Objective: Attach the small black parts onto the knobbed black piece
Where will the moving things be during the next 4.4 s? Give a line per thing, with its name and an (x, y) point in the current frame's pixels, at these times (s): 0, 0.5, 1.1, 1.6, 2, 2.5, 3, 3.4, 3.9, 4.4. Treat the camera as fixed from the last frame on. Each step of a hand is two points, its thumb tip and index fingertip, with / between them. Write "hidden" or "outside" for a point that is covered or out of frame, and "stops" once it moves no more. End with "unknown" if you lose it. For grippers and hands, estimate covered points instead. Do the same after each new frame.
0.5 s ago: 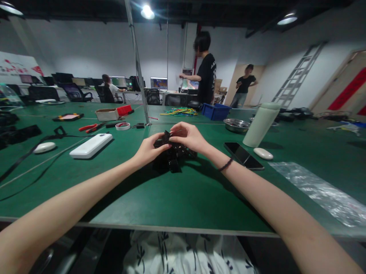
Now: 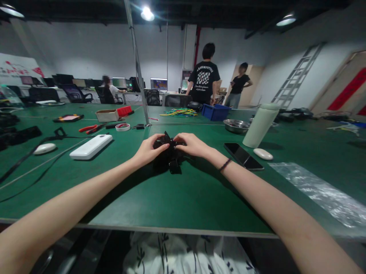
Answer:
knobbed black piece: (164, 142) (164, 142) (159, 141) (160, 144) (158, 144) (163, 140) (163, 139) (164, 143) (162, 138) (151, 139)
small black plastic part: hidden hidden hidden hidden (196, 139) (172, 134) (175, 132) (181, 143) hidden hidden
small black rectangular buckle: (175, 144) (172, 138) (192, 146) (204, 155) (204, 155) (204, 155) (204, 155) (204, 155) hidden hidden
left hand: (168, 145)/(166, 137) (170, 146)/(169, 137) (164, 142)/(161, 137) (165, 145)/(163, 138) (164, 142)/(164, 136) (168, 143)/(167, 135) (167, 142)/(165, 138) (170, 146)/(169, 140) (164, 137)/(163, 132) (154, 136)/(153, 133)
right hand: (177, 145)/(174, 141) (169, 149)/(167, 133) (192, 154)/(186, 143) (196, 141)/(190, 138) (195, 137)/(192, 135) (171, 138)/(168, 131) (176, 134)/(175, 130) (183, 146)/(182, 143) (180, 142)/(175, 137) (180, 144)/(178, 141)

